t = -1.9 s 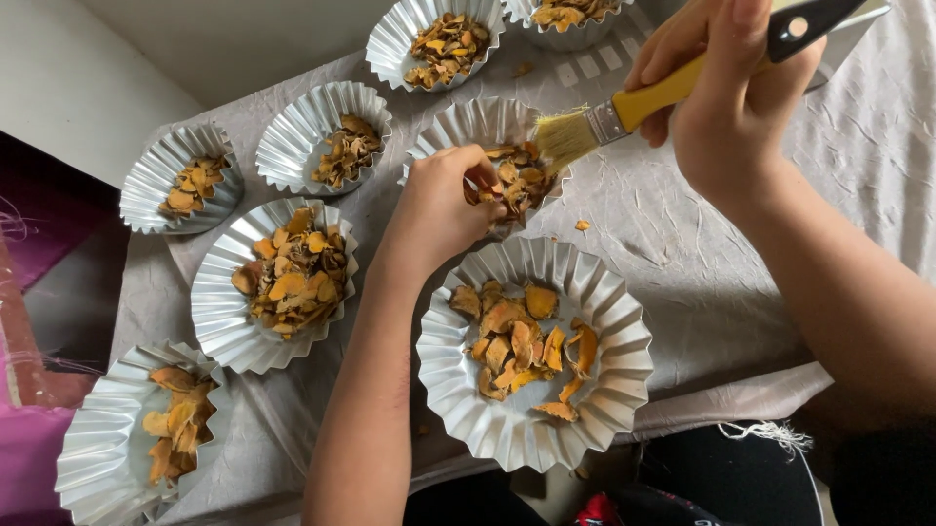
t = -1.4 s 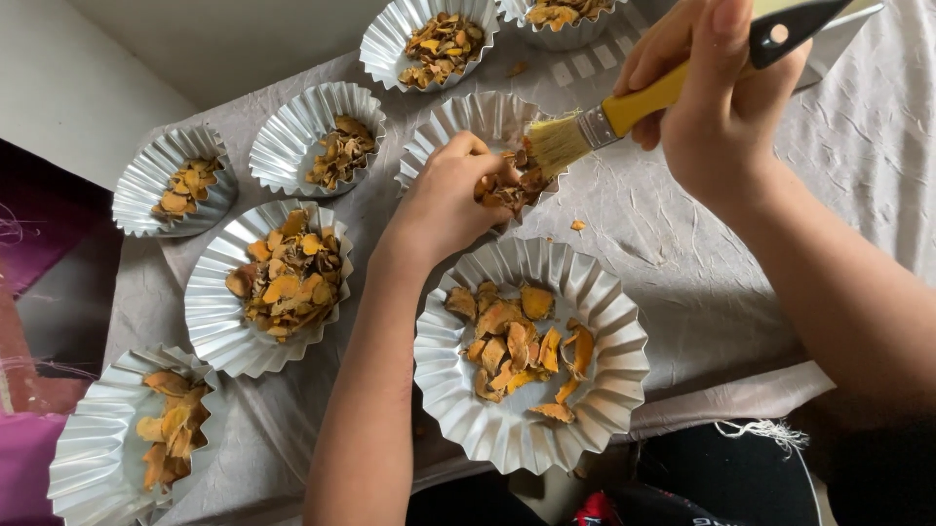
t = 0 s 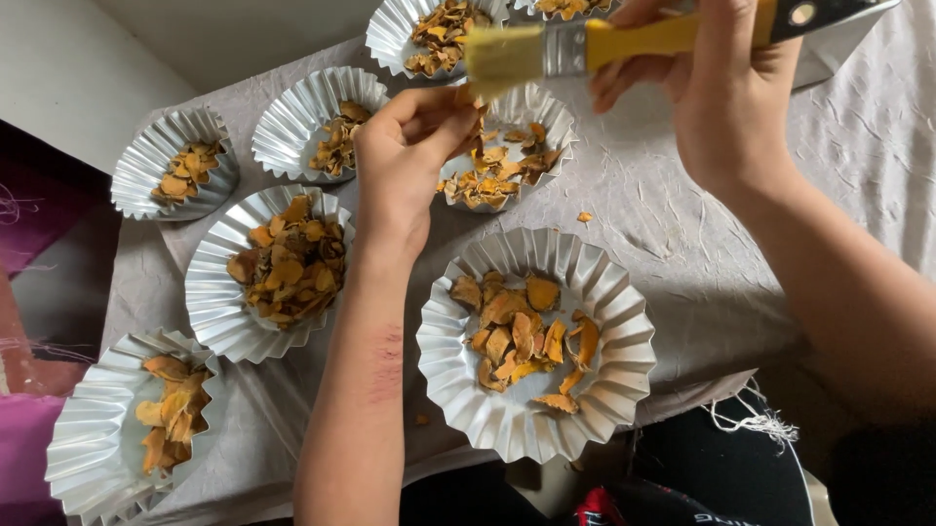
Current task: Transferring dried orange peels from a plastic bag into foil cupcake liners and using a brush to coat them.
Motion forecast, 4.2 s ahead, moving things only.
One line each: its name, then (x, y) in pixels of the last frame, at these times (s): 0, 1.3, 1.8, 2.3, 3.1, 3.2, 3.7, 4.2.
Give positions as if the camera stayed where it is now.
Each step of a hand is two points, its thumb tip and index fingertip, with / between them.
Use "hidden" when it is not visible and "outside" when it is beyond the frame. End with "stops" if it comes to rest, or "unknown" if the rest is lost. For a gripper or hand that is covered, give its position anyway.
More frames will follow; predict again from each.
yellow-handled paintbrush: (636, 42) (666, 35) (631, 51) (616, 84) (658, 5) (659, 3) (668, 14) (655, 29)
handful of dried orange peels: (491, 172) (493, 175) (480, 128) (474, 102) (526, 321) stops
left hand: (472, 117)/(468, 91) (500, 202)/(509, 166) (483, 122)/(474, 95) (467, 109)/(464, 85) (504, 221)/(524, 185) (504, 210)/(507, 187) (467, 184)/(474, 134) (494, 187)/(497, 169)
right hand: outside/(644, 15) outside/(674, 10) outside/(625, 44) outside/(604, 77) outside outside outside outside/(676, 3)

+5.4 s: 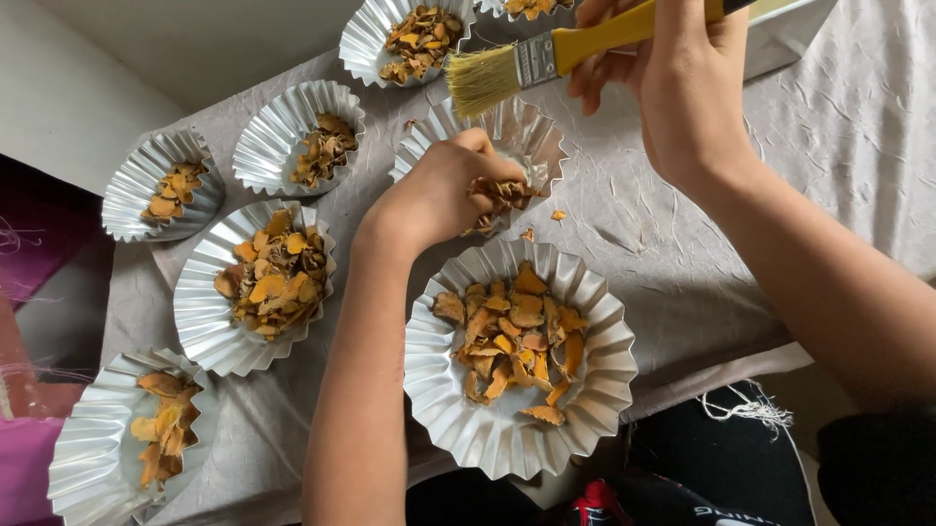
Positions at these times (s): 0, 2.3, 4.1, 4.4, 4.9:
yellow-handled paintbrush: (589, 41) (569, 47) (588, 29) (583, 41) (567, 48)
left hand: (479, 199)/(522, 186) (454, 177)/(488, 161) (479, 176)/(485, 143) (474, 202)/(499, 207) (453, 105)/(452, 96)
right hand: outside/(605, 15) outside/(611, 25) outside outside (648, 12)/(602, 31)

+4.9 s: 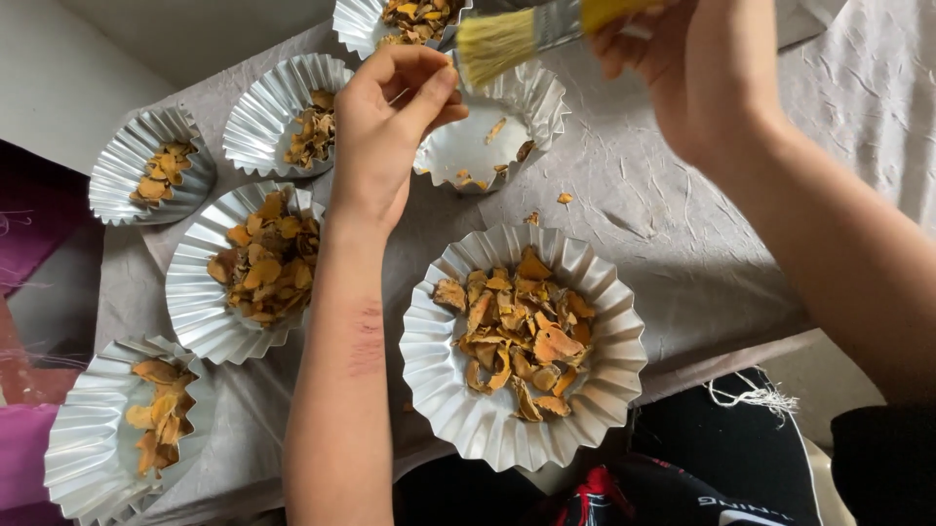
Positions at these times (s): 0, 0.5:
left hand: (453, 78)/(452, 69) (492, 147)/(500, 132)

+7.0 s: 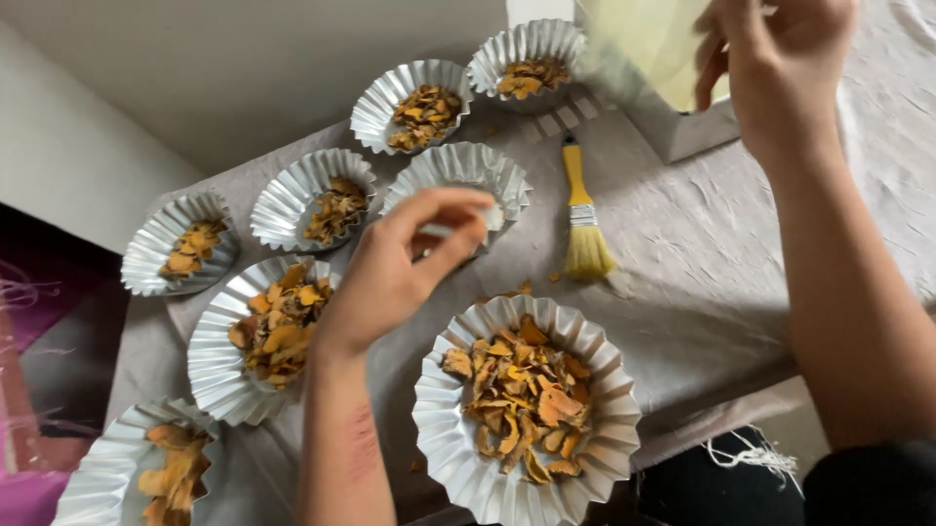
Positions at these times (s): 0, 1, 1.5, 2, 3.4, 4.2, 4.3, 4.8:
clear plastic zip bag: (643, 51) (509, 216) (530, 166) (510, 122) (515, 118) (500, 104) (500, 103) (493, 113)
clear plastic zip bag: hidden hidden hidden hidden (678, 22) (479, 88) (479, 88) (488, 106)
left hand: (480, 236)/(495, 212) (464, 203)/(458, 143) (460, 194)/(450, 143) (454, 192)/(460, 180) (458, 198)/(467, 184) (475, 198)/(474, 171) (466, 196)/(478, 178) (485, 207)/(481, 204)
right hand: outside/(691, 48) (508, 189)/(498, 107) (600, 84)/(583, 89) (690, 15)/outside outside (542, 139)/(534, 127) (545, 142)/(540, 115) (529, 159)/(527, 126)

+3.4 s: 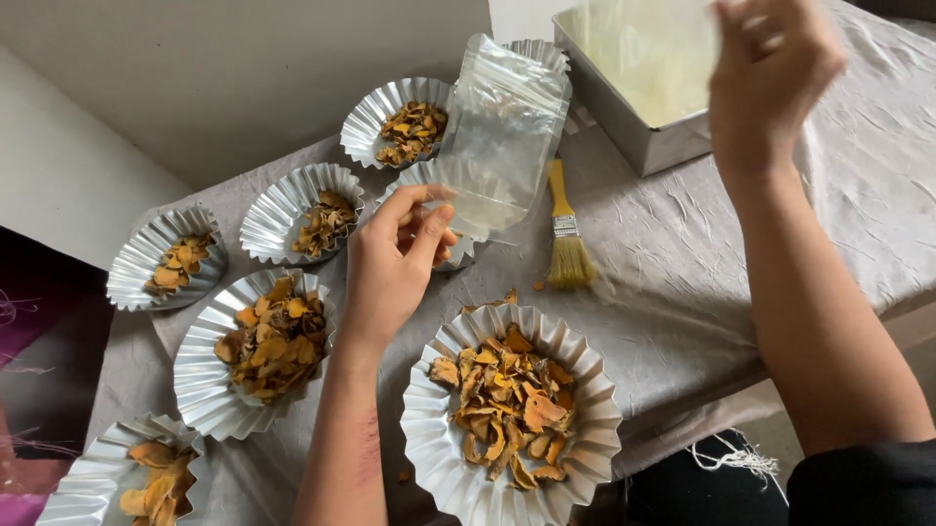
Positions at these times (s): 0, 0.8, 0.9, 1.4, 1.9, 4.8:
clear plastic zip bag: (500, 139) (486, 126) (487, 126) (480, 135) (450, 198) (491, 273)
clear plastic zip bag: (651, 51) (467, 111) (467, 111) (475, 127) (450, 198) (491, 273)
left hand: (448, 213)/(456, 201) (464, 214)/(463, 188) (455, 212)/(467, 195) (474, 222)/(469, 220) (411, 178)/(406, 170) (464, 239)/(499, 209)
right hand: outside/(732, 27) (527, 158)/(519, 147) (530, 161)/(525, 136) (514, 177)/(513, 146) (495, 229)/(490, 221) (479, 268)/(484, 176)

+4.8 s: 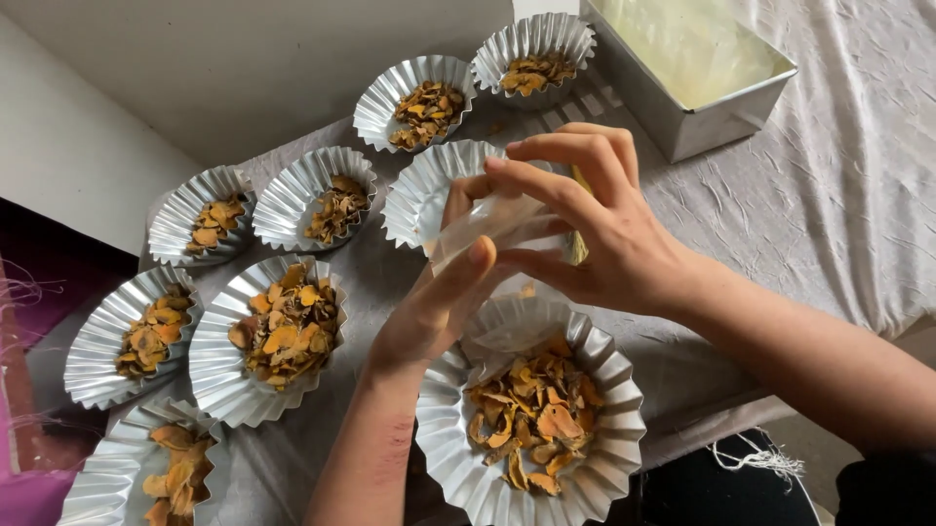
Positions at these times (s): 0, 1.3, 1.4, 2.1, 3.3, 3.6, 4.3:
clear plastic zip bag: (505, 270) (500, 281) (501, 281) (523, 99) (500, 166) (497, 171) (487, 165)
clear plastic zip bag: (505, 270) (500, 281) (501, 281) (652, 50) hidden hidden hidden
left hand: (476, 236)/(514, 201) (466, 244)/(540, 173) (474, 248)/(542, 174) (440, 179)/(426, 173) (427, 188)/(418, 193) (427, 190)/(418, 198) (437, 192)/(432, 191)
right hand: (492, 262)/(499, 166) (520, 244)/(522, 222) (521, 244)/(527, 229) (642, 84)/(651, 84) (561, 171)/(580, 166) (562, 178)/(577, 172) (556, 179)/(546, 174)

